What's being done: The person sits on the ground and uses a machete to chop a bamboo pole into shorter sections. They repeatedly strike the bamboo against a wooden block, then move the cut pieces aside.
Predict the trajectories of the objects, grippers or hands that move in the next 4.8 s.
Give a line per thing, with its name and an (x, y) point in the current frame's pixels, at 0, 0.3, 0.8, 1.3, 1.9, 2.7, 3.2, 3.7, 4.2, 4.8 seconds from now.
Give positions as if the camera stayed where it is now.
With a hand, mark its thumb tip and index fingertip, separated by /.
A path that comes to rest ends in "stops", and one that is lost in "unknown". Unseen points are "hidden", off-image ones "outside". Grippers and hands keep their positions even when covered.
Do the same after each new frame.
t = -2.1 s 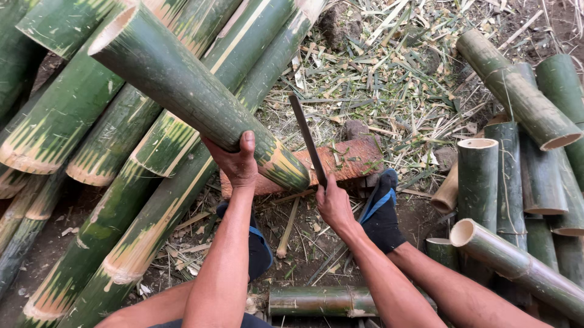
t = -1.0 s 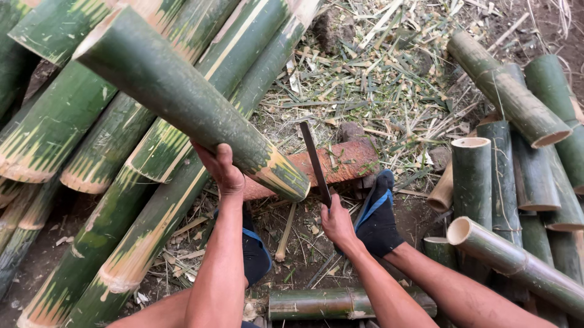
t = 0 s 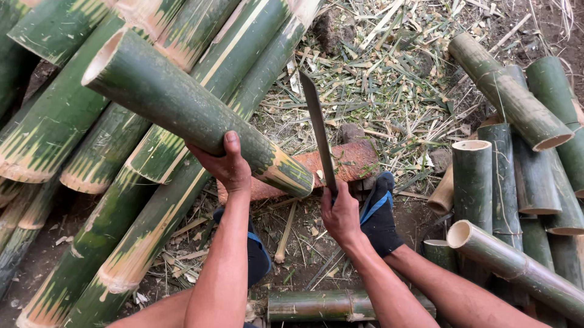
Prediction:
green hollow bamboo section: (194, 116) (194, 118) (200, 110) (196, 118) (196, 117) (211, 106) (203, 106) (199, 113) (201, 110) (197, 115)
machete with blue handle: (320, 140) (316, 150) (305, 144) (320, 137) (307, 151) (324, 139) (323, 135) (323, 131) (320, 136) (319, 135)
left hand: (229, 136)/(186, 125) (226, 139)/(188, 124) (232, 138)/(192, 119) (228, 141)/(186, 122) (226, 146)/(187, 124) (258, 130)/(200, 121) (252, 128)/(191, 123) (245, 135)/(195, 125) (247, 141)/(196, 121) (242, 149)/(196, 123)

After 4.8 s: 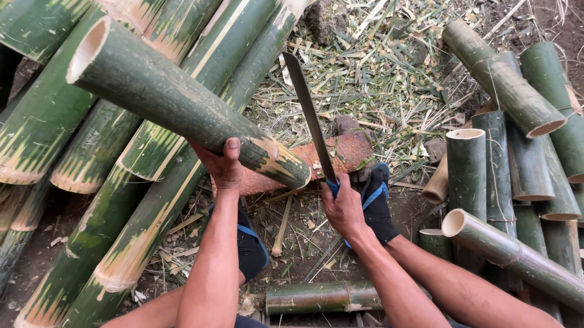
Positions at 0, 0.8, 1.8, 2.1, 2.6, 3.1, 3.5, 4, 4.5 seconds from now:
machete with blue handle: (313, 126) (314, 124) (313, 138) (302, 140) (308, 152) (313, 142) (303, 141) (309, 142) (309, 147)
left hand: (233, 142)/(186, 116) (248, 127)/(197, 117) (241, 139)/(200, 120) (239, 146)/(199, 122) (246, 146)/(205, 118) (250, 145)/(202, 118) (250, 145)/(197, 130) (252, 142)/(203, 125) (249, 144)/(204, 123)

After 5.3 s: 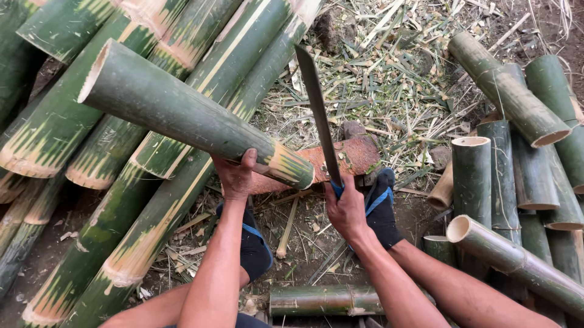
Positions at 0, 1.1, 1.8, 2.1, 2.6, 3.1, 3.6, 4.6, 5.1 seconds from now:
machete with blue handle: (321, 122) (315, 153) (314, 128) (311, 151) (306, 147) (306, 141) (308, 141) (322, 122) (319, 127)
left hand: (251, 151)/(215, 129) (259, 152)/(209, 125) (248, 148)/(205, 136) (251, 148)/(207, 136) (252, 154)/(209, 137) (257, 156)/(220, 134) (260, 158)/(227, 132) (256, 157)/(212, 139) (254, 154)/(209, 143)
right hand: (328, 185)/(338, 179) (325, 196)/(334, 191) (324, 182)/(331, 177) (321, 186)/(332, 179) (318, 186)/(328, 180) (318, 180)/(326, 175) (319, 180)/(329, 179) (331, 187)/(341, 178) (328, 185)/(337, 180)

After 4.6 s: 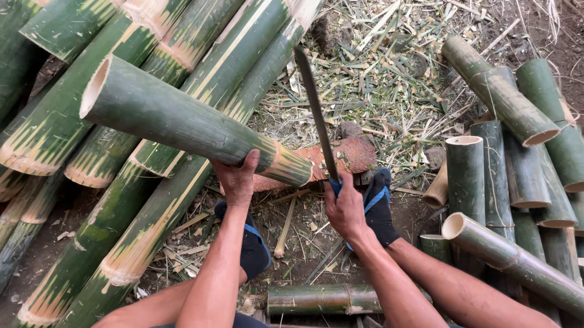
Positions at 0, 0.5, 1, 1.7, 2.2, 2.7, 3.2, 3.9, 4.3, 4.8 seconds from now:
green hollow bamboo section: (194, 124) (192, 127) (194, 123) (200, 119) (202, 120) (209, 107) (208, 121) (209, 119) (210, 123) (207, 124)
machete with blue handle: (319, 122) (316, 127) (311, 126) (308, 141) (310, 151) (321, 150) (316, 154) (322, 132) (317, 150) (317, 153)
left hand: (254, 155)/(211, 138) (253, 152)/(208, 142) (253, 156)/(227, 136) (262, 154)/(234, 133) (260, 159)/(237, 134) (259, 144)/(211, 121) (257, 149)/(207, 130) (259, 151)/(211, 129) (257, 152)/(209, 131) (253, 155)/(215, 129)
right hand: (328, 186)/(338, 177) (325, 184)/(334, 179) (324, 184)/(333, 176) (321, 186)/(331, 176) (320, 188)/(330, 187) (329, 194)/(336, 190) (325, 190)/(335, 189) (333, 185)/(343, 182) (327, 186)/(337, 181) (325, 191)/(334, 190)

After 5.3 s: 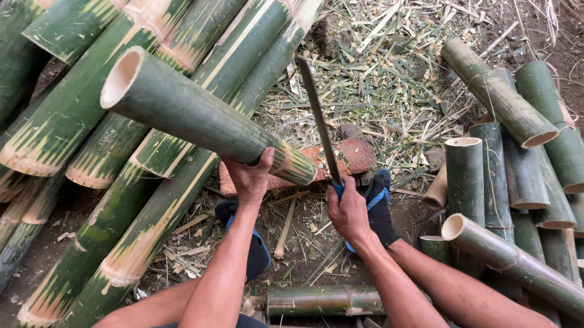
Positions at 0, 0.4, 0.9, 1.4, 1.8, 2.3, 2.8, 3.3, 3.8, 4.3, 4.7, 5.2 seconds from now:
green hollow bamboo section: (206, 120) (202, 125) (201, 124) (202, 122) (203, 120) (200, 120) (195, 120) (196, 120) (203, 116) (204, 117) (200, 124) (256, 149)
machete with blue handle: (322, 128) (324, 143) (321, 141) (320, 142) (314, 152) (309, 155) (313, 146) (312, 143) (301, 137) (310, 144) (307, 156) (316, 162)
left hand: (271, 153)/(219, 133) (265, 148)/(209, 137) (261, 150)/(204, 139) (261, 150)/(215, 133) (261, 152)/(221, 132) (255, 155)/(228, 133) (259, 154)/(220, 132) (258, 154)/(218, 135) (265, 157)/(235, 134) (264, 159)/(241, 136) (253, 165)/(239, 144) (244, 157)/(262, 144)
right hand: (332, 190)/(340, 183) (327, 183)/(336, 182) (327, 181)/(336, 180) (327, 182)/(337, 179) (324, 187)/(335, 186) (324, 191)/(334, 189) (324, 191)/(332, 186) (322, 184)/(332, 178) (317, 182)/(328, 181) (322, 188)/(331, 184) (317, 192)/(327, 192) (320, 207)/(330, 193)

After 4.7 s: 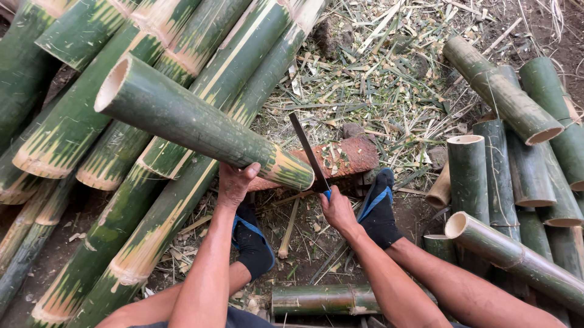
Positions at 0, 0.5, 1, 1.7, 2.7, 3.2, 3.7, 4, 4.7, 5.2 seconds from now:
green hollow bamboo section: (203, 126) (258, 150) (347, 174) (285, 143) (230, 113) (213, 111) (217, 112) (218, 111) (217, 113) (216, 119)
machete with blue handle: (310, 157) (318, 162) (361, 130) (333, 169) (329, 165) (313, 147) (337, 125) (319, 144) (333, 122) (327, 131)
left hand: (256, 166)/(242, 145) (247, 158)/(264, 145) (313, 188)/(306, 195) (314, 168)/(271, 133) (277, 141)/(225, 123) (260, 141)/(217, 121) (262, 137)/(217, 122) (266, 141)/(220, 122) (266, 147)/(227, 126) (262, 151)/(231, 129)
right hand: (320, 192)/(330, 192) (323, 206)/(333, 193) (360, 208)/(359, 187) (336, 213)/(345, 200) (334, 204)/(343, 200) (327, 190)/(334, 188) (339, 186)/(348, 178) (328, 185)/(337, 182) (337, 182)/(345, 178) (334, 186)/(341, 181)

